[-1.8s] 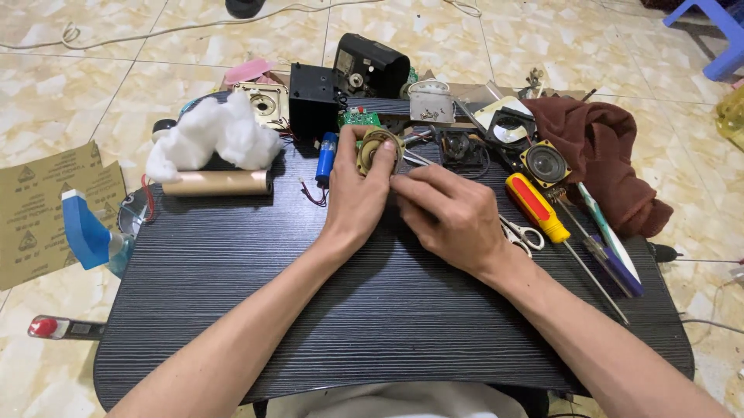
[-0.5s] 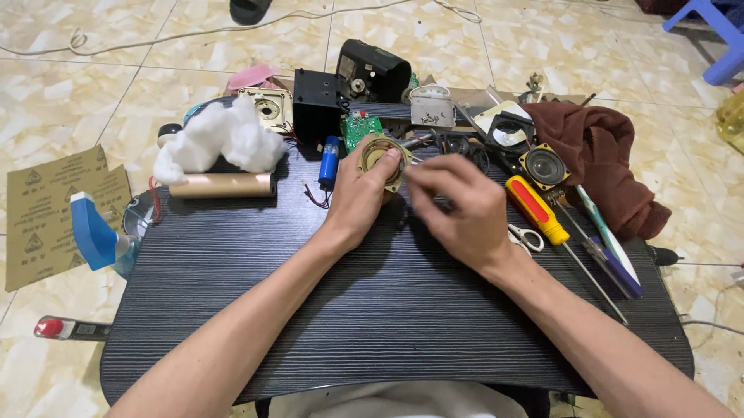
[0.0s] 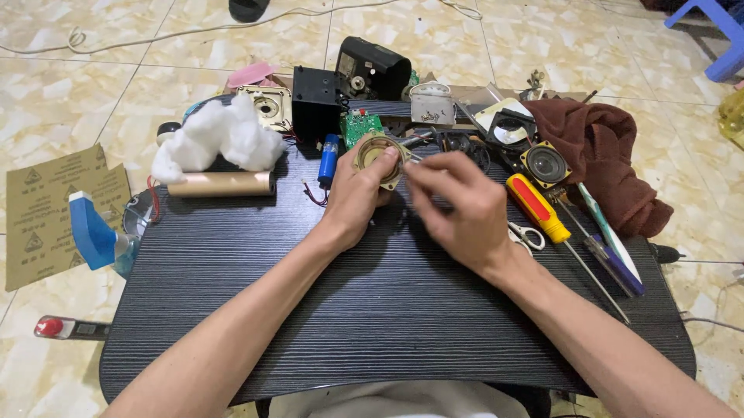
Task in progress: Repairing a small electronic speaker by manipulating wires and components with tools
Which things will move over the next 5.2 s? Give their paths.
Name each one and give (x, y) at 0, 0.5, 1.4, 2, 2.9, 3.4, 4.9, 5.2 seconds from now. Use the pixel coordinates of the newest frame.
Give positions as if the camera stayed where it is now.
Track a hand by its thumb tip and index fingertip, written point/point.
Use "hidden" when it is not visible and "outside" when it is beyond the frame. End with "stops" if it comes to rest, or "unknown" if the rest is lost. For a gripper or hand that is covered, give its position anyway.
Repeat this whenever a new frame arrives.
small dark sandpaper piece: (406, 168) (392, 190) (417, 174) (412, 171) hidden hidden hidden hidden
left hand: (394, 149)/(398, 156) (391, 151)/(395, 153) (397, 148)/(397, 140) (399, 145)/(375, 133) (402, 150)/(387, 139) (399, 152)/(402, 154) stops
right hand: (413, 183)/(404, 172) (399, 201)/(391, 195) (423, 172)/(424, 164) (415, 170)/(412, 177) (411, 177)/(410, 188) (405, 184)/(406, 193) (412, 171)/(411, 181) (403, 193)/(407, 203)

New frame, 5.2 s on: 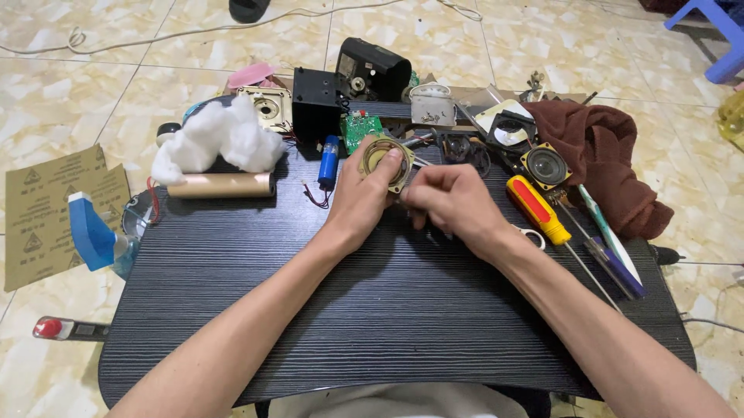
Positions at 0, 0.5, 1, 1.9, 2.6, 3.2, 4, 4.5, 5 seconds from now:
left hand: (396, 152)/(397, 158) (404, 154)/(391, 141) (401, 154)/(399, 146) (397, 152)/(402, 159) (400, 152)/(402, 162) (395, 151)/(396, 157) (396, 152)/(399, 160) (398, 152)/(401, 158) (402, 152)/(382, 139)
right hand: (401, 195)/(406, 204) (407, 181)/(409, 193) (409, 175)/(410, 186) (404, 176)/(407, 186) (410, 166)/(409, 181) (400, 183)/(406, 195) (400, 176)/(399, 192) (397, 184)/(401, 200) (407, 167)/(408, 181)

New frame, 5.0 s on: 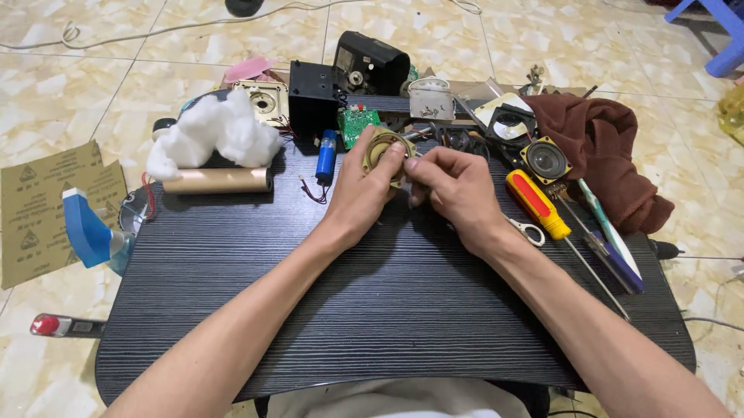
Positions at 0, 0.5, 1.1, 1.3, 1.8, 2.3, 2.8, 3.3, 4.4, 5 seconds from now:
small dark sandpaper piece: (407, 166) (413, 160) (420, 154) (422, 151) (420, 155) (423, 153) (433, 147) (433, 149) (433, 160) (433, 163)
left hand: (400, 146)/(380, 133) (393, 145)/(407, 150) (384, 139)/(396, 146) (386, 137)/(400, 148) (388, 138)/(400, 148) (392, 163)/(399, 151) (400, 161)/(408, 157) (400, 159)/(406, 151) (402, 154)/(414, 152) (400, 151)/(412, 150)
right hand: (405, 162)/(407, 175) (403, 170)/(408, 187) (400, 176)/(408, 194) (421, 151)/(422, 173) (420, 156)/(417, 167) (425, 154)/(422, 159) (429, 152)/(433, 148) (424, 158)/(435, 154) (419, 170)/(432, 156) (416, 174)/(430, 161)

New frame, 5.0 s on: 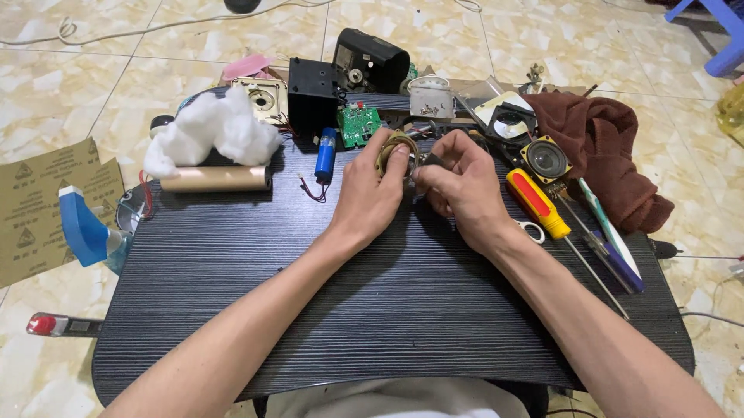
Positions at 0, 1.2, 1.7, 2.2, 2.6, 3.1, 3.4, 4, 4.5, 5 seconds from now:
small dark sandpaper piece: (432, 161) (430, 157) (429, 156) (426, 160) (425, 161) (430, 157) (415, 175) (416, 165) (399, 174) (404, 173)
left hand: (400, 149)/(412, 148) (399, 149)/(411, 147) (396, 146)/(402, 143) (396, 146)/(406, 144) (393, 146)/(408, 148) (395, 146)/(404, 146) (395, 147)/(405, 145) (391, 151)/(407, 140) (383, 137)/(397, 133) (383, 139)/(397, 136)
right hand: (416, 173)/(429, 160) (416, 165)/(430, 156) (415, 162)/(430, 155) (409, 168)/(425, 158) (409, 166)/(427, 156) (418, 159)/(433, 152) (397, 182)/(413, 170) (412, 168)/(423, 163) (401, 181)/(394, 163) (405, 182)/(415, 147)

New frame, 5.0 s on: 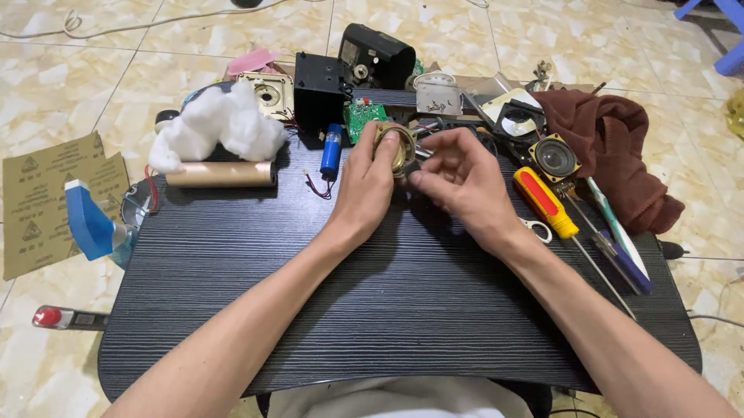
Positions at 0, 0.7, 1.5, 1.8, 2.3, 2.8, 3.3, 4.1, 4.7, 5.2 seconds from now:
brass-colored metal speaker frame: (394, 149) (411, 160) (414, 165) (416, 166) (414, 165) (413, 166) (414, 165) (416, 166) (410, 158) (410, 158)
small dark sandpaper piece: (410, 170) (433, 158) (442, 156) (443, 156) (440, 157) (439, 159) (436, 160) (437, 158) (431, 165) (430, 166)
left hand: (390, 135)/(405, 133) (402, 136)/(429, 138) (405, 132)/(420, 162) (408, 133)/(419, 166) (406, 132)/(414, 167) (399, 129)/(415, 157) (402, 130)/(414, 166) (406, 129)/(411, 167) (402, 131)/(413, 142) (400, 137)/(419, 143)
right hand: (412, 179)/(422, 144) (420, 167)/(437, 141) (426, 166)/(447, 139) (429, 166)/(448, 141) (425, 164)/(447, 142) (425, 167)/(446, 144) (424, 168)/(442, 145) (424, 168)/(440, 144) (414, 175)/(433, 150) (416, 174)/(436, 148)

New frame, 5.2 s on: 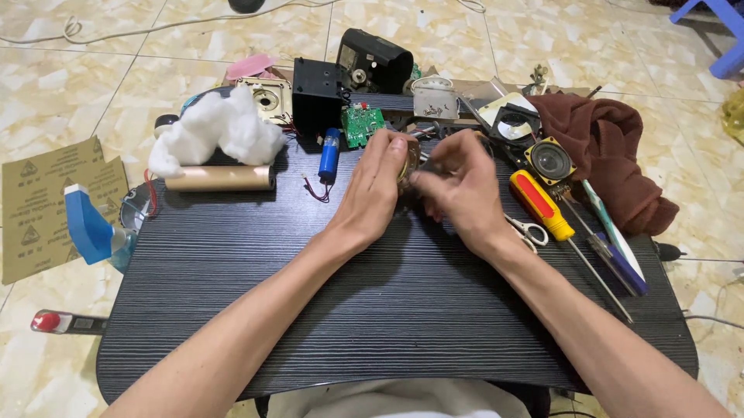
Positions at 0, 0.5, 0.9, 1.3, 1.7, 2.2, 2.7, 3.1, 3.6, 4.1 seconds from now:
brass-colored metal speaker frame: (407, 161) (406, 159) (394, 157) (392, 156) stops
small dark sandpaper piece: (427, 170) (423, 173) (415, 173) (408, 182) (400, 186) hidden hidden hidden hidden hidden
thin metal tweezers: hidden hidden hidden hidden hidden (430, 162) (421, 160) (427, 141) (427, 143) (422, 150)
left hand: (397, 141)/(416, 147) (394, 138)/(416, 142) (380, 131)/(405, 137) (378, 130)/(375, 128) (372, 130)/(399, 137) (366, 128)/(389, 133) (357, 127)/(385, 138) (358, 125)/(386, 138) stops
right hand: (413, 177)/(432, 152) (409, 183)/(428, 158) (419, 176)/(418, 166) (418, 181)/(411, 165) (408, 182)/(397, 177) (448, 188)/(439, 168) (429, 162)/(429, 154) (431, 155)/(424, 132) (432, 152)/(421, 152) (427, 160)/(411, 155)

